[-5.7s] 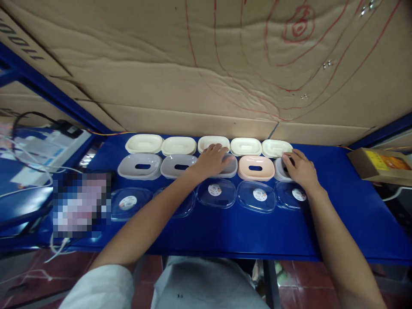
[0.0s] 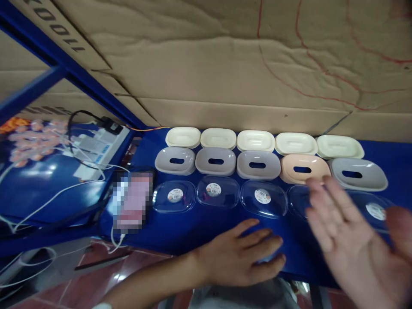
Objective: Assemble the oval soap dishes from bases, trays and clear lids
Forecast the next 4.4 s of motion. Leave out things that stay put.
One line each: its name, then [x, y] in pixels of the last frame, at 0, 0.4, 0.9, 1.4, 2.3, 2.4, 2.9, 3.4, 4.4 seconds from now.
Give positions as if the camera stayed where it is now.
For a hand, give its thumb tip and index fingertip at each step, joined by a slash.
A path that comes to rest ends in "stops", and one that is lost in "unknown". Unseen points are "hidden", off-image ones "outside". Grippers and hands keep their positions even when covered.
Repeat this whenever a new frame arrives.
cream oval soap dish base: [183, 137] [183, 137] [183, 137] [183, 137] [177, 134] [176, 128] [244, 244] [245, 235] [234, 230]
gray slotted soap tray: [175, 160] [175, 160] [175, 160] [175, 160] [175, 160] [175, 160] [175, 160] [175, 160] [237, 234]
left hand: [270, 266]/[281, 260] [190, 210]/[186, 189] [190, 204]/[185, 187] [190, 205]/[185, 188] [189, 206]/[185, 188] [190, 206]/[185, 188] [191, 204]/[186, 187] [191, 204]/[187, 187] [193, 208]/[189, 190]
right hand: [339, 229]/[327, 188] [252, 261]/[239, 248] [221, 201]/[204, 194] [194, 144]/[187, 136] [180, 133]/[185, 135] [180, 129]/[186, 130] [253, 257]/[247, 247] [253, 234]/[241, 221] [249, 259]/[234, 214]

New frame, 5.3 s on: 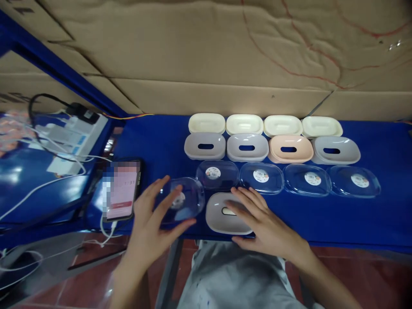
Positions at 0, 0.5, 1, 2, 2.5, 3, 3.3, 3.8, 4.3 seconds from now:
cream oval soap dish base: [228, 212] hidden hidden hidden hidden [154, 150] [166, 134] [168, 126] [168, 126]
gray slotted soap tray: [229, 213] [240, 216] [240, 216] [233, 222] [203, 223] [155, 144] [166, 130] [167, 124] [167, 124]
clear oval lid with sticker: [180, 200] [237, 213] [236, 213] [232, 219] [201, 219] [152, 139] [164, 126] [166, 119] [166, 119]
left hand: [190, 213]/[183, 187] [249, 235]/[247, 205] [245, 233]/[241, 206] [227, 237]/[232, 204] [192, 233]/[201, 201] [162, 159]/[147, 123] [171, 134]/[160, 114] [205, 167]/[211, 144] [221, 187]/[218, 161]
right hand: [237, 237]/[225, 206] [263, 215]/[257, 207] [261, 211]/[252, 202] [254, 216]/[246, 199] [249, 217]/[242, 202] [250, 215]/[242, 204] [250, 215]/[242, 203] [249, 216]/[242, 204] [252, 216]/[244, 206]

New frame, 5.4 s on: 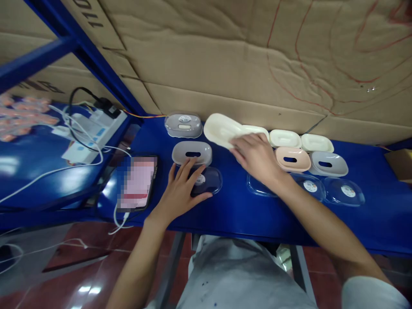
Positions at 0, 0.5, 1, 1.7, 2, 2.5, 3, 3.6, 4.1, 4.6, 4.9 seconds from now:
cream oval soap dish base: [223, 130] [246, 211] [240, 212] [243, 212] [243, 212] [243, 212] [243, 212] [243, 212] [244, 210] [243, 211] [227, 199]
gray slotted soap tray: [192, 154] [195, 155] [207, 151] [248, 214] [247, 212] [242, 212] [244, 211] [246, 212] [245, 212] [244, 211] [227, 200]
clear oval lid with sticker: [204, 180] [204, 180] [204, 180] [204, 180] [204, 180] [190, 182] [232, 218] [234, 216] [236, 216] [238, 213] [221, 199]
left hand: [208, 190]/[206, 166] [199, 163]/[193, 141] [215, 168]/[206, 140] [252, 232]/[247, 195] [252, 235]/[245, 195] [203, 192]/[205, 165] [243, 229]/[248, 199] [245, 229]/[248, 198] [245, 230]/[247, 198] [243, 232]/[246, 198] [223, 213]/[230, 186]
right hand: [232, 152]/[231, 149] [260, 232]/[250, 226] [256, 234]/[250, 222] [266, 227]/[267, 205] [264, 226]/[263, 203] [256, 232]/[257, 207] [256, 231]/[266, 200] [258, 230]/[265, 200] [258, 228]/[262, 200] [258, 227]/[263, 198] [258, 226]/[259, 202]

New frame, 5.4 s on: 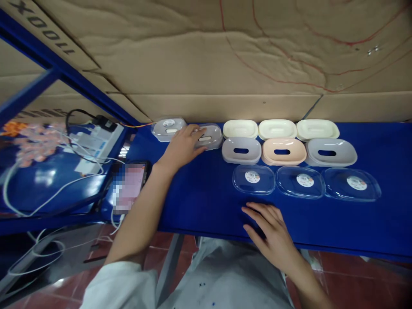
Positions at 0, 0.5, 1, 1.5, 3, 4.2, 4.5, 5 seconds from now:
cream oval soap dish base: [205, 139] [205, 131] stops
cream oval soap dish base: [240, 130] [240, 130] [240, 130] [245, 128] [212, 196] stops
gray slotted soap tray: [206, 137] [204, 129] stops
gray slotted soap tray: [241, 150] [241, 150] [241, 150] [241, 150] [245, 146] [215, 195] stops
clear oval lid with sticker: [205, 134] [203, 125] stops
left hand: [204, 147]/[206, 131] [229, 150]/[230, 133] [240, 134]/[243, 129] [240, 130]/[243, 129] [240, 161]/[247, 135] [208, 210]/[218, 182] stops

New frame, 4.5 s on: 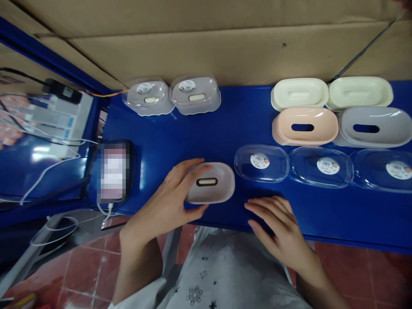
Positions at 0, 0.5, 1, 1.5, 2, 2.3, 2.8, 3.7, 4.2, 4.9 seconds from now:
cream oval soap dish base: [207, 182] [207, 182] [212, 184] [213, 184] [230, 184] hidden hidden hidden [240, 110] [240, 96]
gray slotted soap tray: [210, 183] [211, 183] [212, 184] [211, 185] [228, 186] [228, 189] [228, 188] [229, 180] [239, 108] [240, 93]
clear oval lid with sticker: [261, 163] [261, 163] [261, 163] [258, 160] [234, 182] [229, 185] [228, 185] [229, 176] [239, 102] [240, 87]
left hand: [202, 199]/[212, 168] [205, 200]/[212, 166] [210, 201]/[208, 165] [215, 207]/[196, 163] [235, 215]/[208, 157] [235, 215]/[206, 161] [235, 213]/[209, 159] [233, 204]/[211, 160] [226, 195]/[221, 163] [228, 193]/[235, 174]
right hand: [251, 220]/[244, 207] [251, 219]/[244, 207] [259, 203]/[252, 179] [261, 177]/[258, 148] [247, 201]/[237, 172] [238, 205]/[227, 181] [237, 205]/[223, 178] [241, 196]/[229, 161] [238, 122]/[243, 91] [320, 178]/[325, 152]

